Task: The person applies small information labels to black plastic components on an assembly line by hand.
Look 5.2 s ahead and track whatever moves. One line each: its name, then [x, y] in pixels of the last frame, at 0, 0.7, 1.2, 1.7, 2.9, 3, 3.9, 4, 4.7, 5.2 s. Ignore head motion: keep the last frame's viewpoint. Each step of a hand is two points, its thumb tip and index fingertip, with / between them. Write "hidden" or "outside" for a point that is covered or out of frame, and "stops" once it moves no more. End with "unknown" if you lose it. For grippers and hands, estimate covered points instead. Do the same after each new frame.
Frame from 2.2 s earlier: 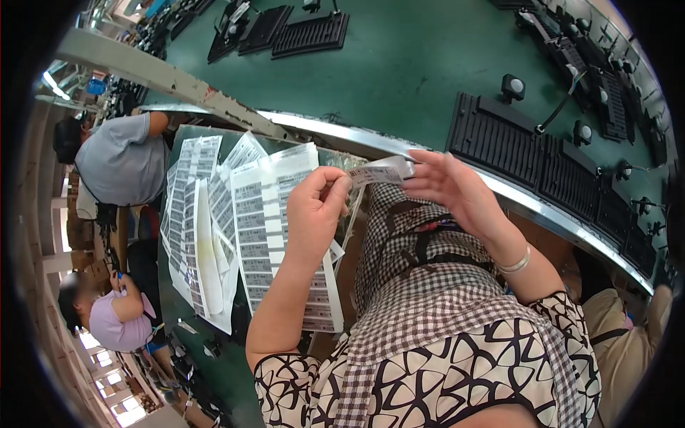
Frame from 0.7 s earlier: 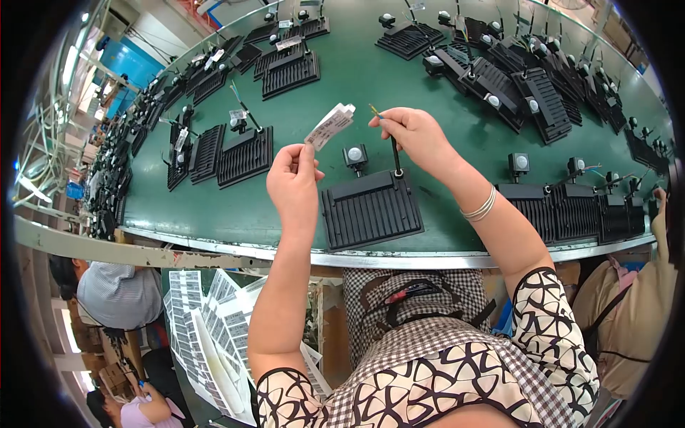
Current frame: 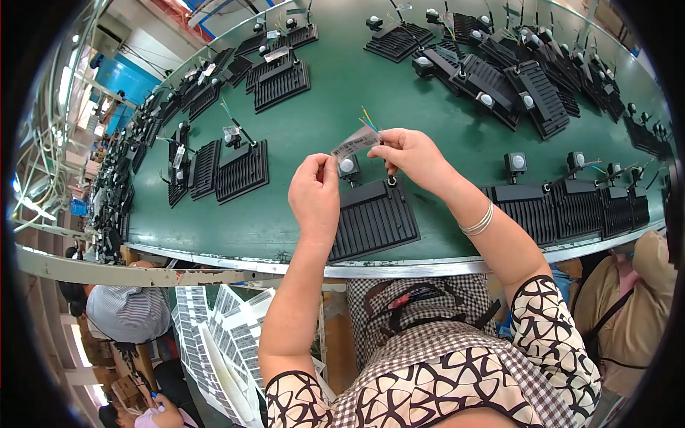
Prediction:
black floodlight with sensor: [372, 219] [373, 222] [373, 221] [371, 222] [279, 154] [197, 244] [197, 244] [197, 244] hidden hidden
silver printed label: [356, 142] [362, 165] [360, 164] [364, 160] [272, 109] [272, 109] hidden hidden hidden hidden
left hand: [331, 158]/[330, 163] [334, 174]/[332, 179] [335, 174]/[332, 180] [339, 169]/[336, 166] [294, 193]/[277, 176] [295, 216]/[283, 210] [225, 337]/[224, 339] stops
right hand: [374, 149]/[371, 148] [377, 170]/[376, 154] [381, 156]/[380, 155] [385, 151]/[381, 152] [423, 222]/[414, 218] [411, 237]/[404, 235] [259, 361]/[238, 339] stops

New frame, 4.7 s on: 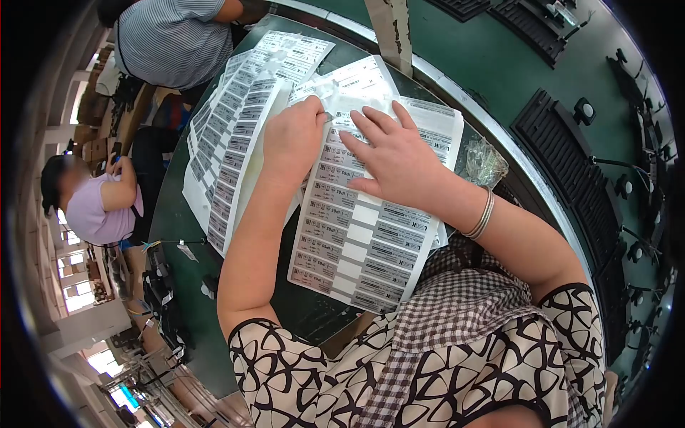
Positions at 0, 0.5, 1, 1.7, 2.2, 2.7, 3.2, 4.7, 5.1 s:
silver printed label: hidden hidden [346, 121] [457, 194] [539, 245] [527, 240] [527, 238] [587, 166] [602, 142]
small red-handled knife: [326, 117] [328, 116] [322, 116] [395, 199] [528, 248] [505, 216] [505, 209] hidden hidden
left hand: [323, 114]/[316, 114] [321, 113]/[314, 112] [330, 117]/[318, 116] [431, 202]/[415, 195] [531, 253]/[534, 244] [514, 221]/[511, 210] [515, 213]/[512, 204] [576, 153]/[569, 153] [591, 131]/[585, 133]

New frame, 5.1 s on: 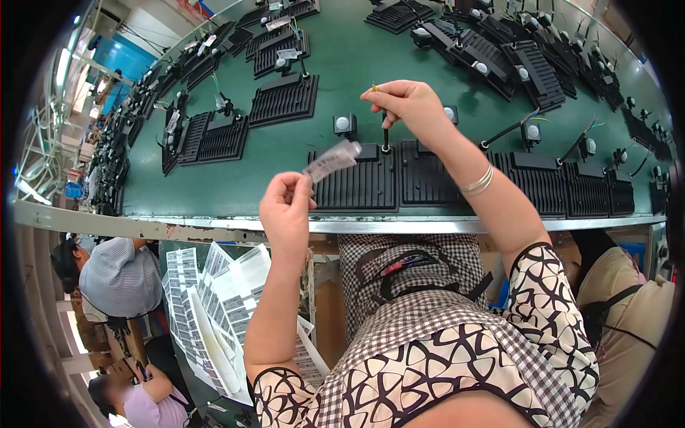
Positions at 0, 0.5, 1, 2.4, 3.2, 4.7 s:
black floodlight with sensor: [353, 178] [357, 176] [360, 174] [361, 179] [356, 179] [227, 118]
silver printed label: [332, 160] [336, 93] [353, 103] [359, 133] [369, 122] [214, 87]
left hand: [306, 177]/[307, 182] [306, 113]/[304, 120] [323, 122]/[318, 128] [334, 138]/[328, 143] [344, 184]/[327, 177] [255, 188]/[266, 183]
right hand: [369, 99]/[362, 99] [359, 105]/[358, 109] [369, 113]/[367, 86] [379, 134]/[379, 131] [383, 147]/[388, 123] [263, 148]/[255, 128]

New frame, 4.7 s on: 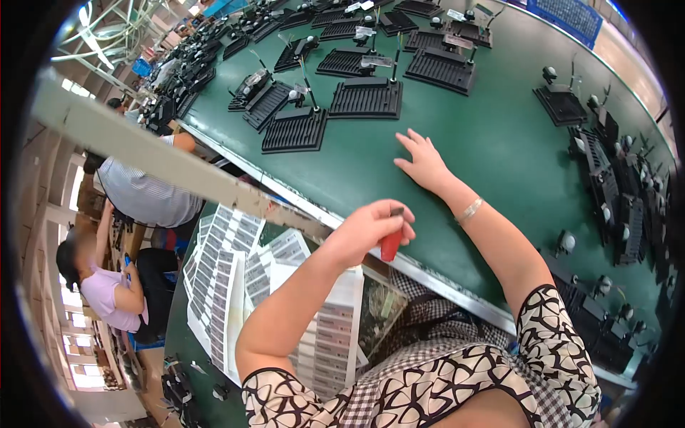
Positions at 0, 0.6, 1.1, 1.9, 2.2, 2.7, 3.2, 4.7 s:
silver printed label: hidden hidden hidden [280, 293] [337, 363] [364, 341] [444, 346] [444, 341]
small red-handled knife: [392, 238] [280, 343] [266, 291] [262, 293] [275, 309] [313, 348] [423, 370] [416, 326]
left hand: [397, 217]/[407, 215] [275, 346]/[279, 342] [265, 294]/[261, 292] [270, 293]/[262, 293] [331, 383]/[320, 380] [338, 348]/[324, 346] [434, 371]/[427, 370] [428, 327]/[419, 322]
right hand: [398, 160]/[399, 133] [318, 347]/[306, 331] [293, 334]/[282, 306] [287, 320]/[282, 296] [275, 296]/[291, 292] [453, 287]/[426, 283] [473, 300]/[431, 301] [461, 317]/[430, 320]

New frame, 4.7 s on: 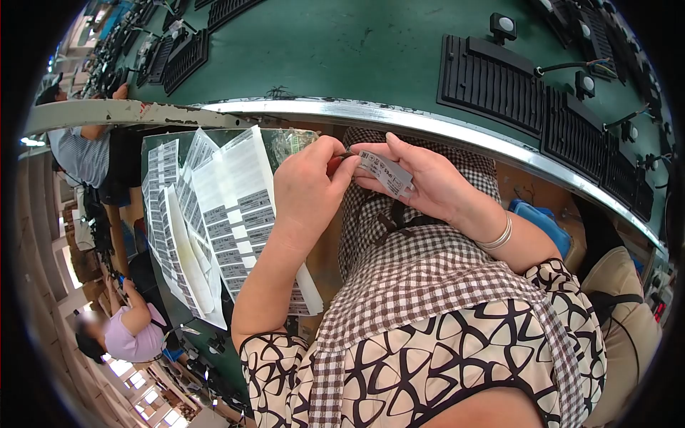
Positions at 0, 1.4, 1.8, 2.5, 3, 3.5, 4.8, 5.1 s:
black floodlight with sensor: [492, 86] [451, 72] [433, 53] [445, 49] [456, 51] [450, 62] [439, 64] [438, 63]
silver printed label: [385, 173] [353, 100] [355, 66] outside outside [467, 5] [437, 5] [438, 6]
left hand: [353, 159]/[337, 156] [314, 118]/[315, 121] [311, 83]/[313, 86] outside outside [435, 0]/[429, 3] [409, 2]/[401, 2] outside
right hand: [391, 132]/[355, 152] [493, 46]/[515, 37] outside outside outside [477, 25]/outside [460, 15]/[457, 11] [462, 13]/[460, 14]

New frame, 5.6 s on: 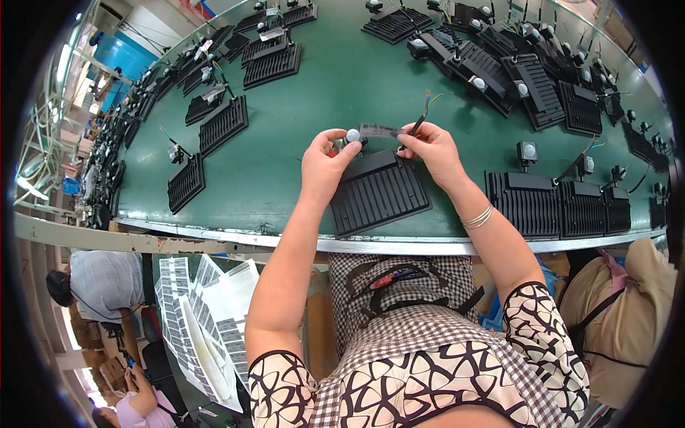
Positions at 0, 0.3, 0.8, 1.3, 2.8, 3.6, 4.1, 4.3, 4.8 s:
black floodlight with sensor: [379, 193] [379, 192] [392, 191] [387, 188] [329, 165] [210, 148] [206, 175] stops
silver printed label: [380, 132] [378, 133] [397, 167] [394, 170] [368, 95] [202, 120] hidden hidden hidden
small red-handled knife: hidden hidden hidden hidden hidden hidden [202, 327] [209, 349] [217, 326]
left hand: [352, 142]/[345, 136] [366, 135]/[358, 128] [375, 188]/[382, 178] [366, 192]/[373, 180] [320, 200]/[310, 173] [250, 141]/[231, 143] [193, 317]/[197, 307] [210, 351]/[210, 345] [216, 328]/[213, 329]
right hand: [401, 136]/[400, 133] [401, 135]/[400, 134] [405, 149]/[402, 143] [409, 154]/[409, 141] [374, 119]/[378, 117] [353, 272]/[343, 261] [295, 354]/[276, 342] [267, 369]/[240, 349] [241, 345]/[227, 330]

